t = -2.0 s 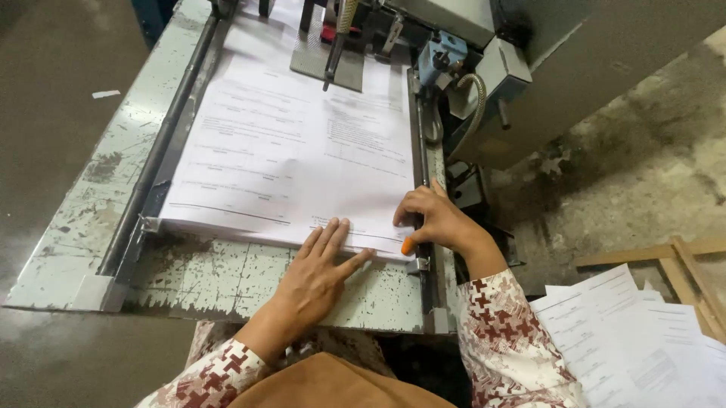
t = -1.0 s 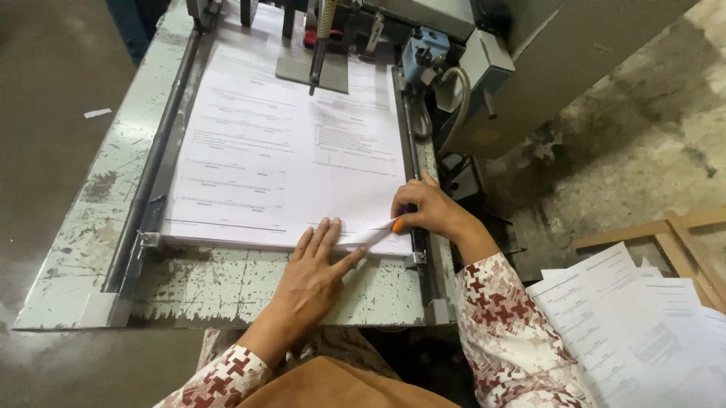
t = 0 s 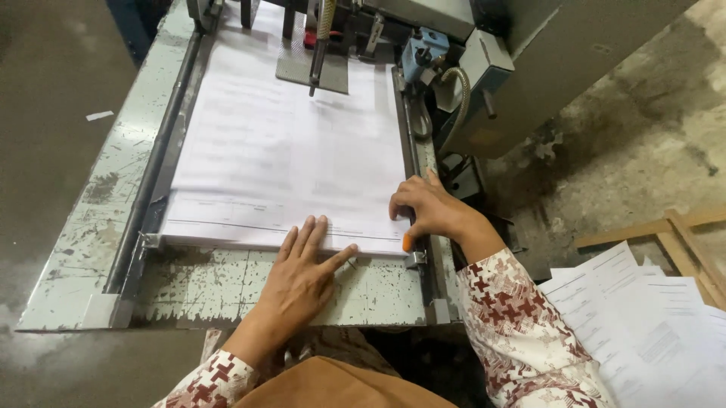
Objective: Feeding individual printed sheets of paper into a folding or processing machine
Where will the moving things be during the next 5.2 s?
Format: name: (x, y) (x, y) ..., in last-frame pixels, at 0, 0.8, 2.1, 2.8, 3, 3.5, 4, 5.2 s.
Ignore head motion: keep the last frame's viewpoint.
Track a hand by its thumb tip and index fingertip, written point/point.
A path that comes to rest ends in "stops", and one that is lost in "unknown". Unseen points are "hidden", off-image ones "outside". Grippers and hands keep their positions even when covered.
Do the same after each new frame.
right hand: (402, 254)/(396, 220) (401, 250)/(397, 223) (391, 235)/(395, 214) (390, 237)/(393, 217) (400, 254)/(393, 219) (396, 242)/(396, 218) stops

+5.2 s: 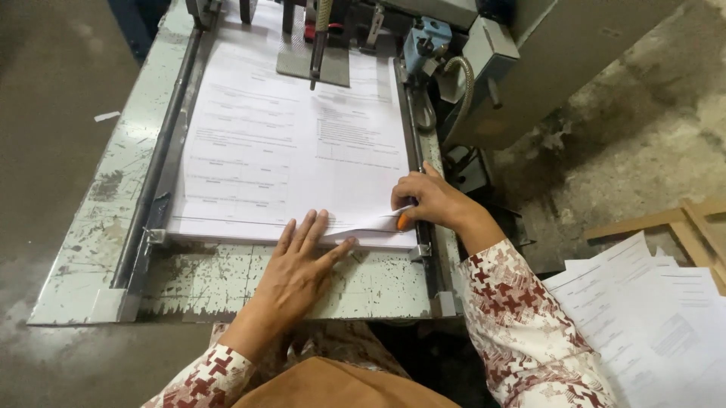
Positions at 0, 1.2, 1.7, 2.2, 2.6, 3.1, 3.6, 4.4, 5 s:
right hand: (397, 230)/(398, 209) (395, 228)/(398, 205) (395, 231)/(397, 209) (403, 245)/(397, 211) (401, 239)/(399, 209) (396, 229)/(399, 208) (404, 243)/(397, 211) (400, 240)/(397, 213) (396, 230)/(399, 210)

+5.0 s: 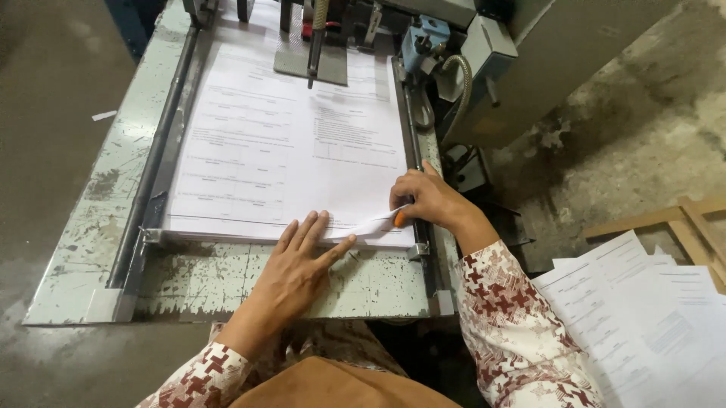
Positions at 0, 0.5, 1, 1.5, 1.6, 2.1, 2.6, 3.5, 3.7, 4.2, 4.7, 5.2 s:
right hand: (393, 230)/(396, 210) (404, 246)/(396, 211) (398, 229)/(397, 208) (396, 223)/(395, 206) (398, 233)/(397, 206) (398, 216)/(397, 204) (394, 212)/(394, 203) (399, 238)/(393, 207) (394, 210)/(396, 202) (391, 221)/(394, 203) (392, 221)/(394, 203) (393, 229)/(395, 206)

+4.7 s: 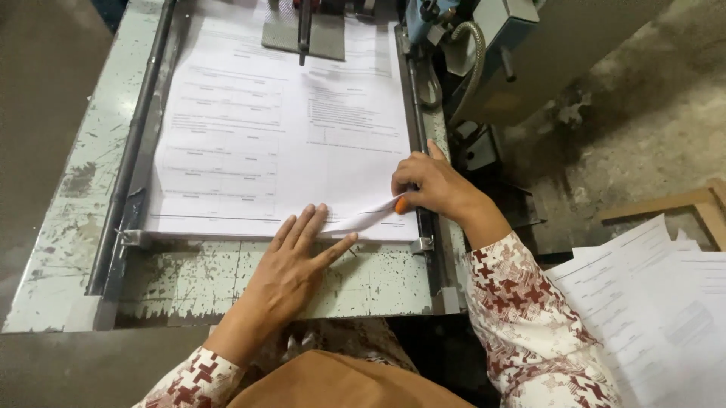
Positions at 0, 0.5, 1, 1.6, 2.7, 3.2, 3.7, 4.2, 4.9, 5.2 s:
right hand: (394, 213)/(396, 193) (395, 222)/(398, 197) (399, 231)/(398, 201) (392, 209)/(396, 191) (394, 208)/(397, 192) (392, 206)/(394, 189) (394, 213)/(397, 197) (391, 209)/(395, 190) (396, 223)/(396, 191) (397, 221)/(398, 196)

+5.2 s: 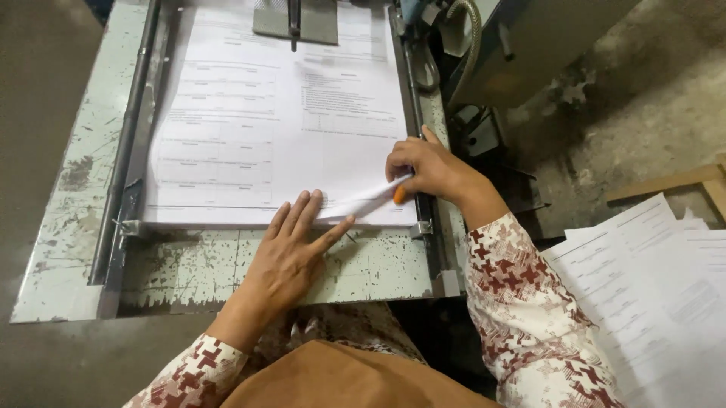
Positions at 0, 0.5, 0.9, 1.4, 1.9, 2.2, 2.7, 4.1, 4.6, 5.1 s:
left hand: (315, 250)/(350, 220) (316, 250)/(351, 219) (320, 252)/(349, 221) (316, 255)/(352, 222) (322, 258)/(352, 227) stops
right hand: (394, 206)/(394, 181) (398, 219)/(391, 183) (403, 225)/(392, 182) (401, 224)/(390, 186) (407, 219)/(395, 180) (398, 215)/(393, 184) (406, 224)/(391, 184) (399, 216)/(395, 181) stops

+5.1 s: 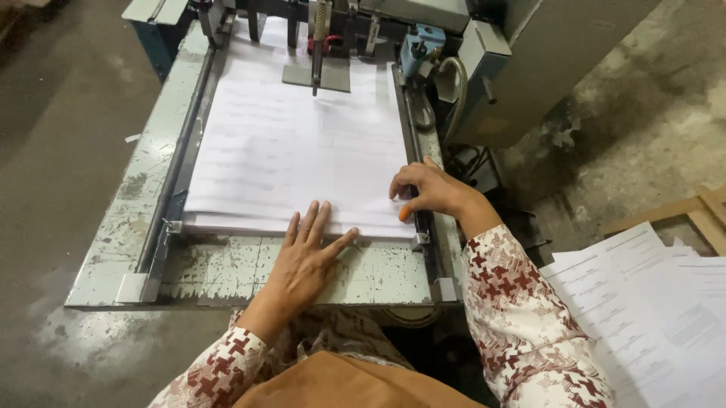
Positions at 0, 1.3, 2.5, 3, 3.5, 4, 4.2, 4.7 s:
right hand: (398, 223)/(396, 199) (400, 204)/(398, 202) (400, 229)/(399, 204) (399, 207)/(397, 207) (398, 204)/(395, 206) (394, 214)/(395, 203) (399, 211)/(397, 202) (397, 227)/(396, 206)

